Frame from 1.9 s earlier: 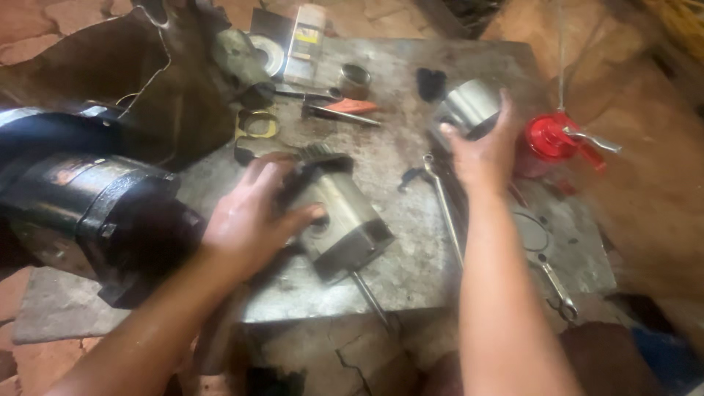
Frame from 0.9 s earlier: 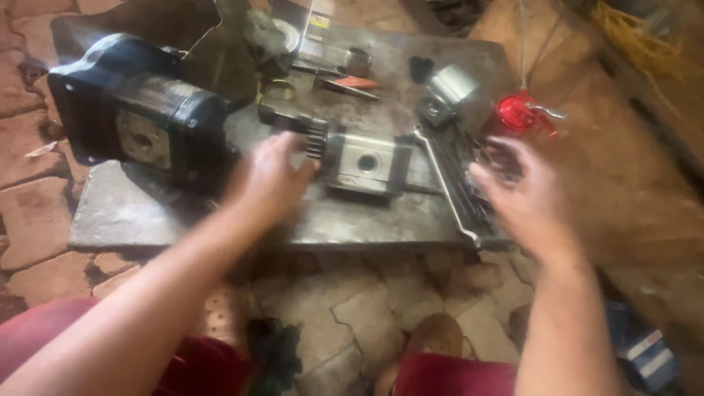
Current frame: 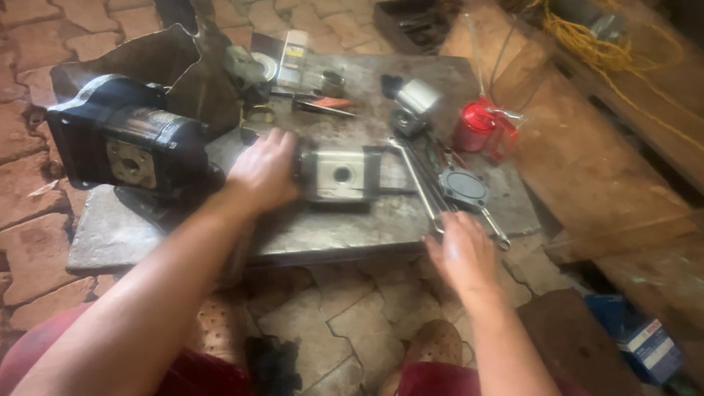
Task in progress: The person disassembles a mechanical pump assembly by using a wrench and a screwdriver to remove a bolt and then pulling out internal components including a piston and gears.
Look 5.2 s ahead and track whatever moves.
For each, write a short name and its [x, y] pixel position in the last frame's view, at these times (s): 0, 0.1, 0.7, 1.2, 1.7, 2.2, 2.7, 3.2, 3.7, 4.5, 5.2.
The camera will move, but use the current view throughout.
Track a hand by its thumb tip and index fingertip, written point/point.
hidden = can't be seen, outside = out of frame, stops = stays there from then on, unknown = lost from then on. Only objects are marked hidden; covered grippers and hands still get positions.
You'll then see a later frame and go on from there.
silver gear pump body: [339, 176] [340, 177] [335, 170] [330, 159] [329, 155] [324, 155] [322, 155] [327, 154] stops
long silver ring wrench: [417, 183] [416, 182] [427, 188] [467, 221] [425, 194] [429, 183] [418, 174] [445, 219] [428, 233] [434, 192] [435, 176]
dark toothed drive gear: hidden hidden [297, 189] [345, 204] stops
dark metal plate with holes: [373, 175] [373, 175] [361, 151] [323, 132] [322, 133] [317, 132] [314, 132] [318, 131] stops
left hand: [290, 188]/[289, 147] [291, 194]/[287, 150] [313, 211]/[284, 169] [337, 228]/[321, 198] [352, 241]/[331, 164] [352, 233]/[332, 164] [346, 230]/[331, 167] [354, 242]/[333, 165] [347, 233]/[334, 167] [347, 225]/[330, 168] [345, 224]/[336, 169]
right hand: [428, 237]/[441, 217] [430, 237]/[441, 219] [446, 208]/[456, 198] [507, 179]/[507, 172] [484, 151]/[479, 158] [499, 132]/[488, 148] [449, 141]/[447, 146] [402, 212]/[404, 189] [399, 241]/[381, 228] [476, 159]/[494, 140] [438, 153]/[421, 170]

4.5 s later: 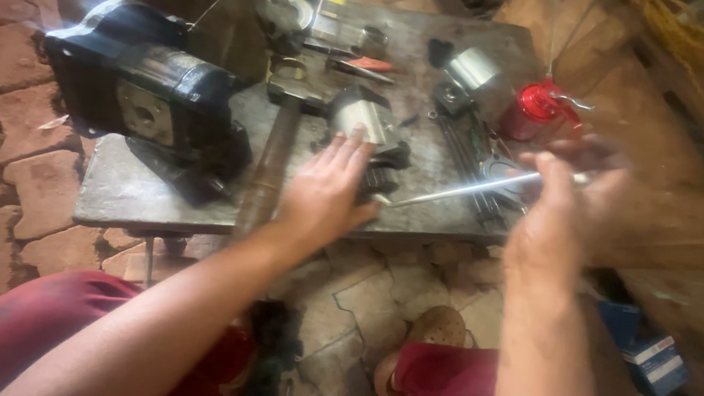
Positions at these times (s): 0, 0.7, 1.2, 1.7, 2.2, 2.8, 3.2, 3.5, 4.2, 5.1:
long silver ring wrench: [484, 187] [485, 168] [483, 169] [324, 217] [335, 200] [300, 190] [312, 187] [461, 153] [433, 185] [433, 185]
left hand: [374, 208]/[365, 143] [373, 208]/[373, 145] [372, 197]/[372, 147] [370, 189]/[370, 152] [372, 184]/[372, 149] [377, 195]/[368, 149] [373, 197]/[370, 150] [371, 193]/[370, 150] stops
right hand: [548, 158]/[574, 138] [496, 143]/[470, 160] [494, 139]/[469, 160] [319, 205]/[334, 194] [332, 194]/[344, 179] [306, 202]/[318, 179] [309, 191]/[325, 177] [447, 135]/[453, 137] [451, 196]/[446, 173] [379, 198]/[390, 192]

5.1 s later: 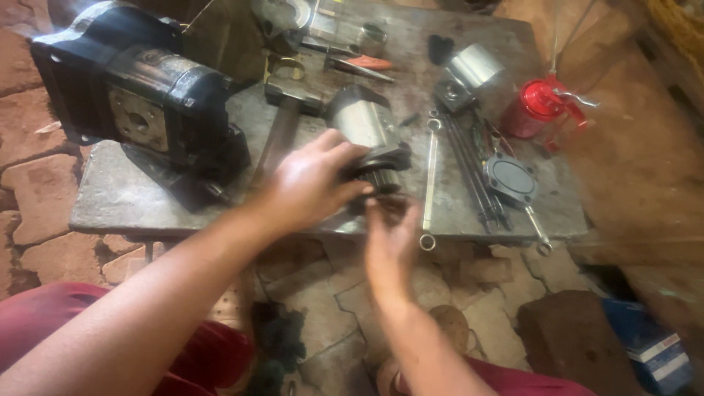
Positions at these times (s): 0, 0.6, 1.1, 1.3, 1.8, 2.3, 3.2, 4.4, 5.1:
right hand: [377, 197]/[389, 190] [372, 197]/[383, 191] [382, 194]/[388, 197] [370, 194]/[387, 190] [385, 198]/[382, 196] [376, 193]/[382, 190] [372, 198]/[374, 197] [438, 164]/[456, 154] [459, 193]/[474, 183]

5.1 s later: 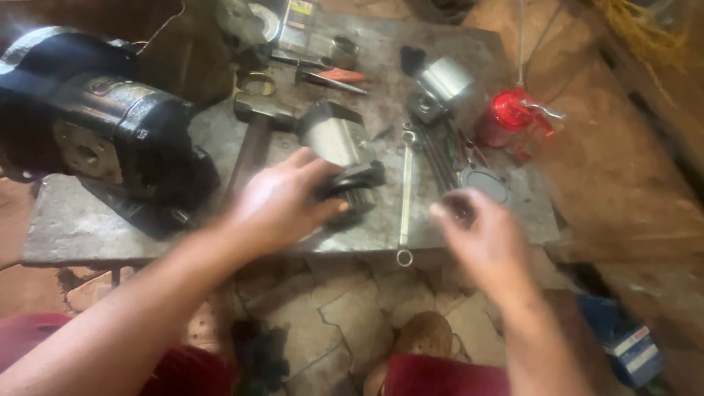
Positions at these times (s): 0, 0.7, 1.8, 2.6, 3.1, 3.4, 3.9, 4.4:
silver gear pump body: [336, 141] [340, 141] [331, 151] [331, 151] [334, 142] [350, 166] [378, 198] [374, 215]
dark toothed drive gear: [354, 201] [355, 200] [347, 211] [341, 206] [344, 200] [344, 231] hidden hidden
dark metal plate with holes: [330, 113] [331, 112] [326, 120] [326, 120] [331, 112] [348, 129] [389, 166] [382, 179]
left hand: [340, 207]/[336, 172] [341, 184]/[325, 175] [337, 245]/[322, 201] [324, 217]/[315, 201] [344, 137]/[312, 148] [354, 155]/[315, 130] [385, 206]/[339, 133] [394, 216]/[345, 145]
right hand: [432, 209]/[448, 198] [335, 202]/[367, 195] [350, 227]/[365, 187] [350, 217]/[369, 186] [354, 138]/[380, 133] [358, 166]/[391, 129] [392, 185]/[424, 139] [433, 159]/[394, 151]

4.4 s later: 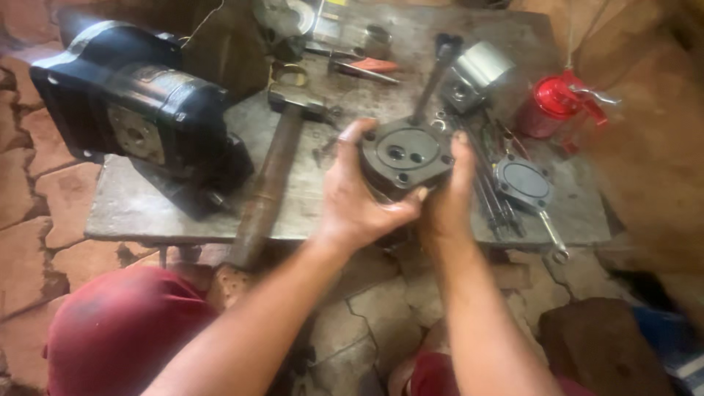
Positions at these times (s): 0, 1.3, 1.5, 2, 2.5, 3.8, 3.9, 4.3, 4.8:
silver gear pump body: [400, 196] [386, 203] [385, 206] [382, 194] [382, 194] [382, 194] [382, 194] [382, 194] [398, 179]
dark metal plate with holes: [406, 154] [394, 158] [393, 159] [399, 150] [427, 90] [423, 80] [424, 84] [401, 87] [404, 97]
left hand: [419, 194]/[370, 121] [420, 197]/[363, 118] [421, 197]/[365, 119] [429, 191]/[366, 104] [465, 150]/[390, 49] [434, 106]/[415, 52] [428, 113]/[410, 56] [415, 107]/[405, 60] [428, 234]/[373, 127]
right hand: [462, 136]/[422, 130] [436, 147]/[406, 146] [432, 148]/[409, 140] [443, 134]/[425, 104] [522, 53]/[457, 39] [471, 76]/[461, 52] [472, 74]/[465, 51] [477, 76]/[467, 52] [490, 88]/[478, 63]

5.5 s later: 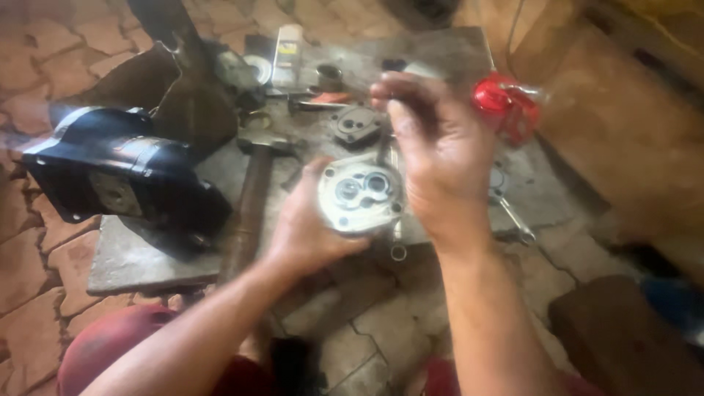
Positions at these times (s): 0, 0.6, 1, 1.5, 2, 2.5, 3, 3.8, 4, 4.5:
silver gear pump body: [361, 199] [356, 191] [312, 160] [301, 157] [278, 155] [281, 166] [319, 186] [352, 212] [348, 216] [338, 221]
dark toothed drive gear: hidden hidden [338, 236] [331, 232] [402, 182] [527, 176] [520, 178] [498, 186] stops
left hand: [366, 243]/[329, 168] [378, 225]/[334, 153] [314, 165]/[278, 118] [280, 149]/[272, 124] [262, 142]/[264, 126] [267, 151]/[259, 141] [308, 178]/[275, 149] [342, 246]/[318, 178] [340, 248]/[318, 180] [341, 251]/[311, 191]
right hand: [397, 119]/[392, 98] [400, 108]/[415, 64] [364, 187]/[373, 154] [324, 253]/[341, 217] [383, 196]/[406, 180] [509, 181]/[539, 176] [435, 177]/[447, 162] [349, 226]/[361, 184] [340, 230]/[351, 191] [337, 243]/[348, 191]

